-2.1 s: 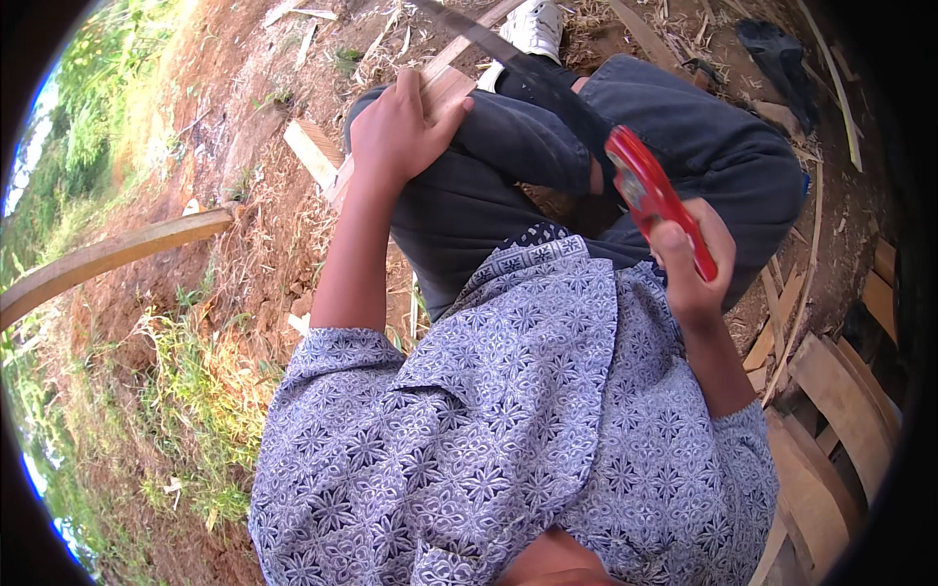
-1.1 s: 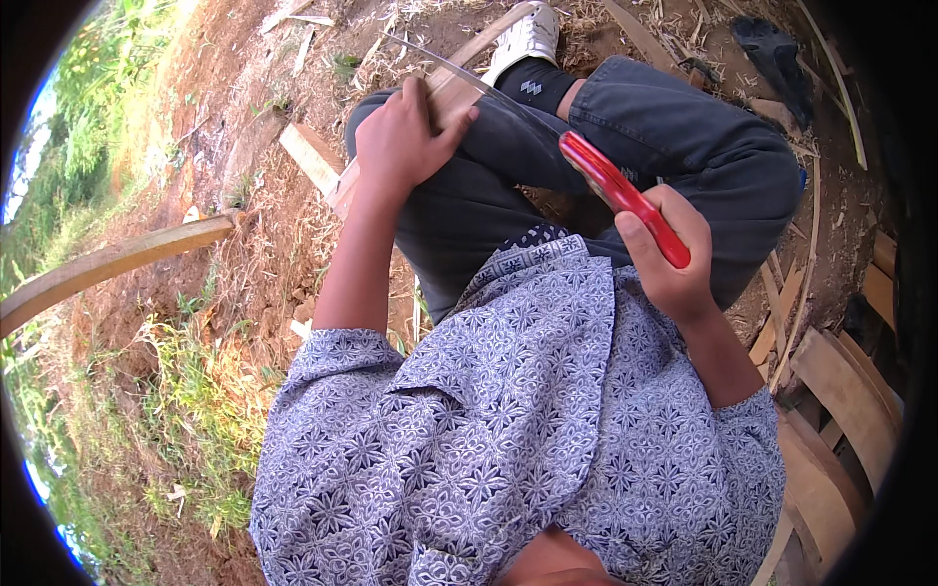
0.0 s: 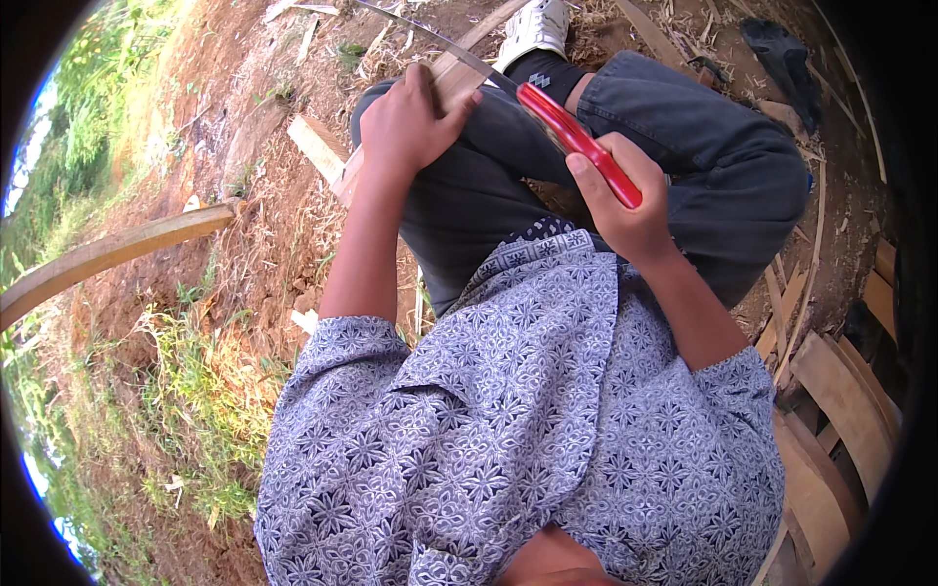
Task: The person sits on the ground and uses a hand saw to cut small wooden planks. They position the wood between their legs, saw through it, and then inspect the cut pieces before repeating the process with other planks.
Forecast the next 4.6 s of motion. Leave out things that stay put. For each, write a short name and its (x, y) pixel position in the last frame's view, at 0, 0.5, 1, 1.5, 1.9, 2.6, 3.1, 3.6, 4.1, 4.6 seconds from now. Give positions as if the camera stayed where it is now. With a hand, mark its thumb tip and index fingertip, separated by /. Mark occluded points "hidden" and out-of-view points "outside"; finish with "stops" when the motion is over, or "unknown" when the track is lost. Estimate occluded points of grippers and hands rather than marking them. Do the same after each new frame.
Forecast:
hand saw with red handle: (525, 95) (661, 179) (530, 88) (669, 197) (611, 140) (580, 139) (503, 73) (532, 93) (575, 119) (462, 43)
left hand: (479, 100)/(423, 91) (471, 93)/(417, 93) (475, 94)/(422, 94) (465, 86)/(412, 89) (470, 91)/(417, 92) (477, 102)/(423, 95) (481, 98)/(428, 93) (484, 101)/(431, 92) (484, 89)/(429, 85) (481, 100)/(429, 91)
right hand: (569, 157)/(582, 166) (709, 271)/(702, 270) (588, 141)/(595, 154) (732, 280)/(729, 278) (673, 210)/(669, 217) (636, 211)/(643, 218) (548, 125)/(562, 135) (580, 160)/(590, 160) (628, 184)/(629, 191) (502, 84)/(522, 92)

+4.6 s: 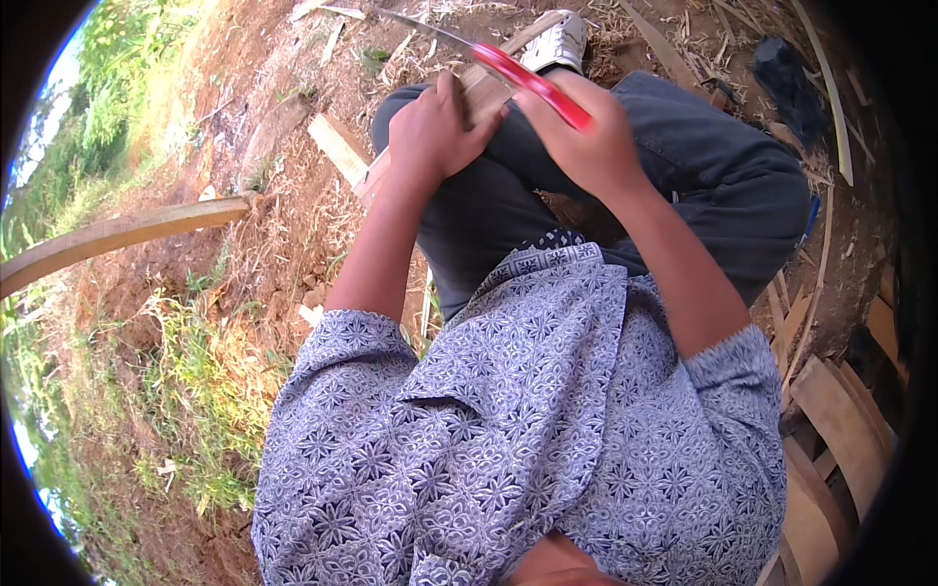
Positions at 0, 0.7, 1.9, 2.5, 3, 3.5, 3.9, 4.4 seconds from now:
hand saw with red handle: (487, 56) (623, 171) (504, 63) (851, 175) (779, 255) (810, 234) stops
L-shaped wooden frame with slats: (476, 95) (471, 98) (475, 94) (452, 99) (352, 157) (447, 193) (529, 227) (687, 92)
thin wooden slat offcut: hidden hidden hidden hidden hidden (610, 86) (677, 196) (795, 111)
left hand: (501, 113)/(452, 100) (498, 108)/(445, 103) (502, 115)/(448, 99) (482, 114)/(433, 93) (370, 162)/(379, 128) (498, 221)/(423, 122) (559, 273)/(540, 167) (694, 177)/(685, 18)
right hand: (523, 98)/(542, 107) (673, 248)/(672, 251) (549, 107)/(570, 123) (860, 297)/(847, 265) (753, 273)/(765, 266) (717, 217)/(733, 95) (644, 238)/(650, 185) (762, 114)/(750, 93)

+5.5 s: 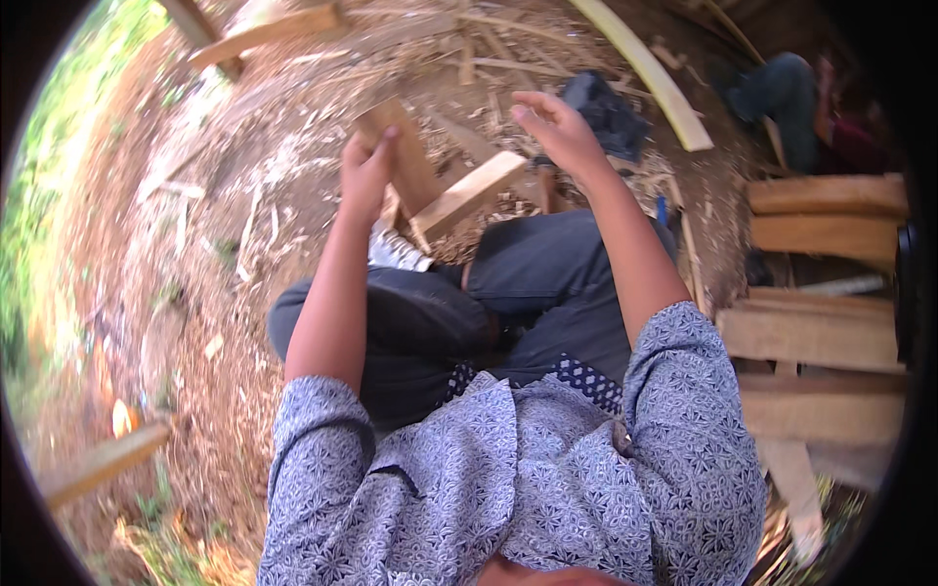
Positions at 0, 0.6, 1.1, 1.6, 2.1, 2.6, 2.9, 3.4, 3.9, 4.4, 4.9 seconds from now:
L-shaped wooden frame with slats: (415, 173) (435, 195) (435, 195) (435, 192) (437, 194) (445, 125) (434, 119) (404, 146) (413, 156) (431, 135) (406, 109)
left hand: (394, 130)/(399, 127) (434, 164)/(428, 158) (432, 158)/(423, 152) (431, 152)/(427, 147) (436, 153)/(427, 146) (384, 127)/(392, 139) (420, 131)/(421, 138) (381, 133)/(403, 145) (392, 142)/(417, 155) (417, 141)/(406, 161) (366, 119)/(345, 127)
right hand: (513, 114)/(515, 102) (439, 181)/(441, 178) (438, 181)/(441, 179) (438, 183)/(439, 178) (434, 176)/(435, 176) (512, 89)/(508, 90) (505, 89)/(499, 93) (421, 171)/(431, 201) (434, 147)/(441, 185) (503, 98)/(490, 108) (507, 82)/(470, 97)

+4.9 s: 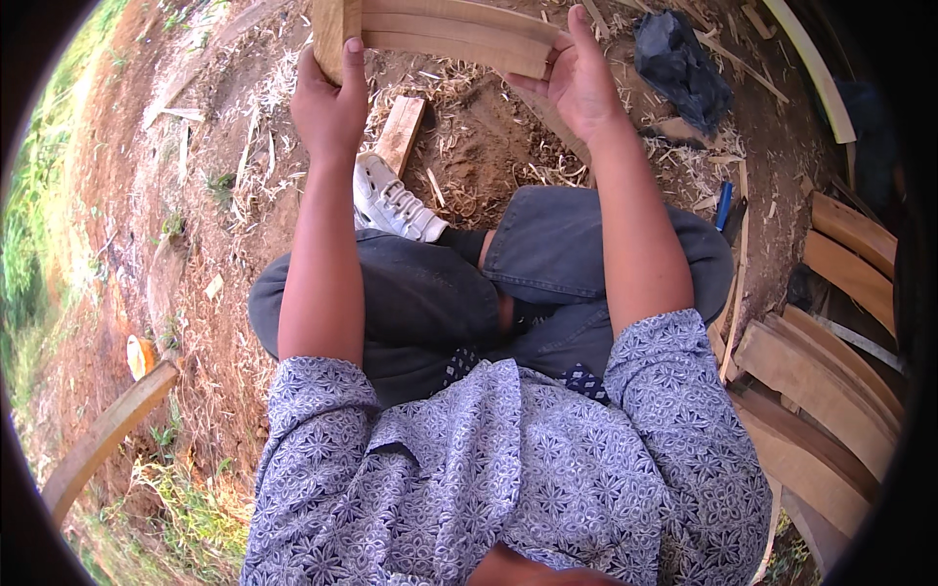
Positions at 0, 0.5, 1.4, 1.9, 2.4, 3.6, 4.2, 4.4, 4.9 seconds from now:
hand saw with red handle: (734, 223) (734, 223) (734, 223) (734, 223) (734, 223) (708, 259) (723, 300) (760, 305) (486, 69)
L-shaped wooden frame with slats: (418, 29) (436, 64) (487, 52) (407, 49) (426, 89) (436, 105) (442, 118) (440, 118) (436, 107)
left hand: (360, 43)/(336, 51) (381, 61)/(346, 23) (309, 38)/(270, 41) (324, 40)/(389, 46) (393, 86)/(407, 60) (424, 89)/(408, 55) (420, 79)/(415, 72) (420, 81)/(409, 72) (421, 74)/(395, 66)
right hand: (569, 8)/(513, 19) (472, 104)/(466, 115) (467, 77)/(447, 80) (427, 119)/(446, 93) (437, 166)/(457, 111) (663, 298)/(688, 290) (722, 336)/(724, 326) (775, 342)/(777, 329) (561, 98)/(569, 58)

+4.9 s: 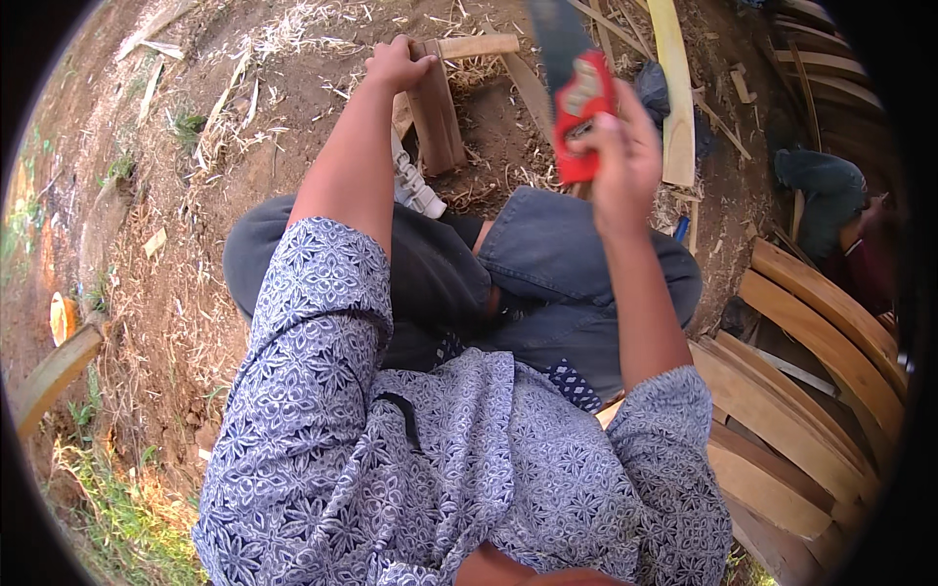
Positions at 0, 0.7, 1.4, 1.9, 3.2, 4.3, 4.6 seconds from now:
hand saw with red handle: (572, 73) (450, 79) (585, 63) (774, 277) (793, 396) (770, 357) (678, 267)
L-shaped wooden frame with slats: (435, 95) (420, 100) (426, 85) (447, 50) (75, 216) (446, 100) (433, 115)
left hand: (434, 60)/(407, 46) (409, 53)/(392, 52) (417, 72)/(397, 47) (448, 72)/(400, 27) (58, 301)/(21, 236) (440, 111)/(419, 73) (420, 130)/(387, 96)
right hand: (605, 117)/(614, 86) (465, 119)/(470, 85) (603, 121)/(610, 87) (756, 365)/(771, 334) (757, 445)/(775, 422) (734, 453)/(761, 413) (702, 359)/(716, 301)

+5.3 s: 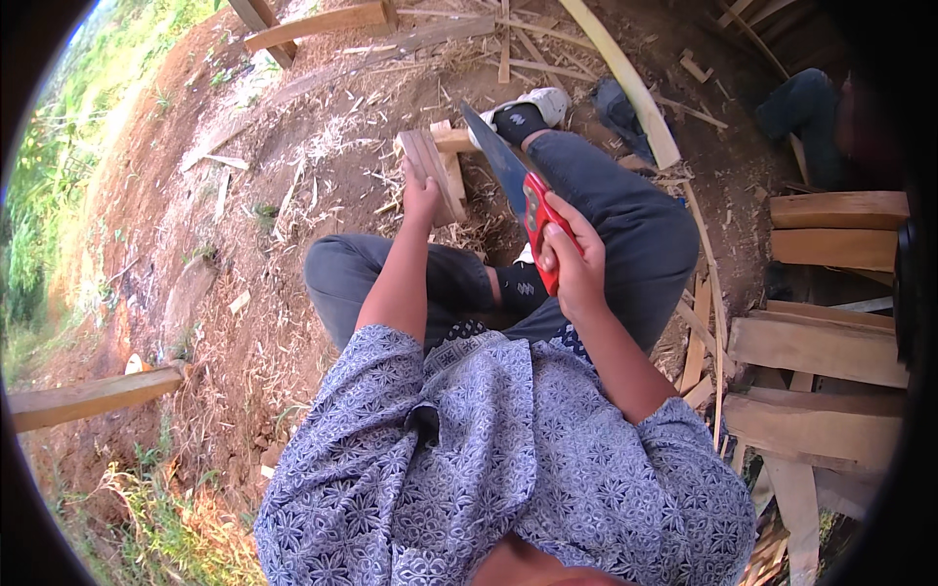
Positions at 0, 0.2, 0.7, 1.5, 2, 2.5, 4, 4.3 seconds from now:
hand saw with red handle: (520, 190) (563, 204) (493, 167) (483, 156) (501, 188) (500, 180) (480, 180) (459, 140)
L-shaped wooden frame with slats: (435, 168) (435, 168) (438, 169) (412, 188) (413, 192) (420, 194) (427, 195) (428, 194)
left hand: (431, 178)/(404, 156) (429, 177)/(405, 153) (435, 178)/(412, 151) (411, 123)/(401, 131) (409, 123)/(397, 132) (411, 123)/(403, 133) stops
right hand: (550, 228)/(546, 199) (595, 249)/(593, 216) (529, 193)/(520, 181) (499, 182)/(490, 175) (521, 225)/(508, 217) (523, 222)/(509, 212) (505, 204)/(493, 197) (470, 146)/(462, 139)

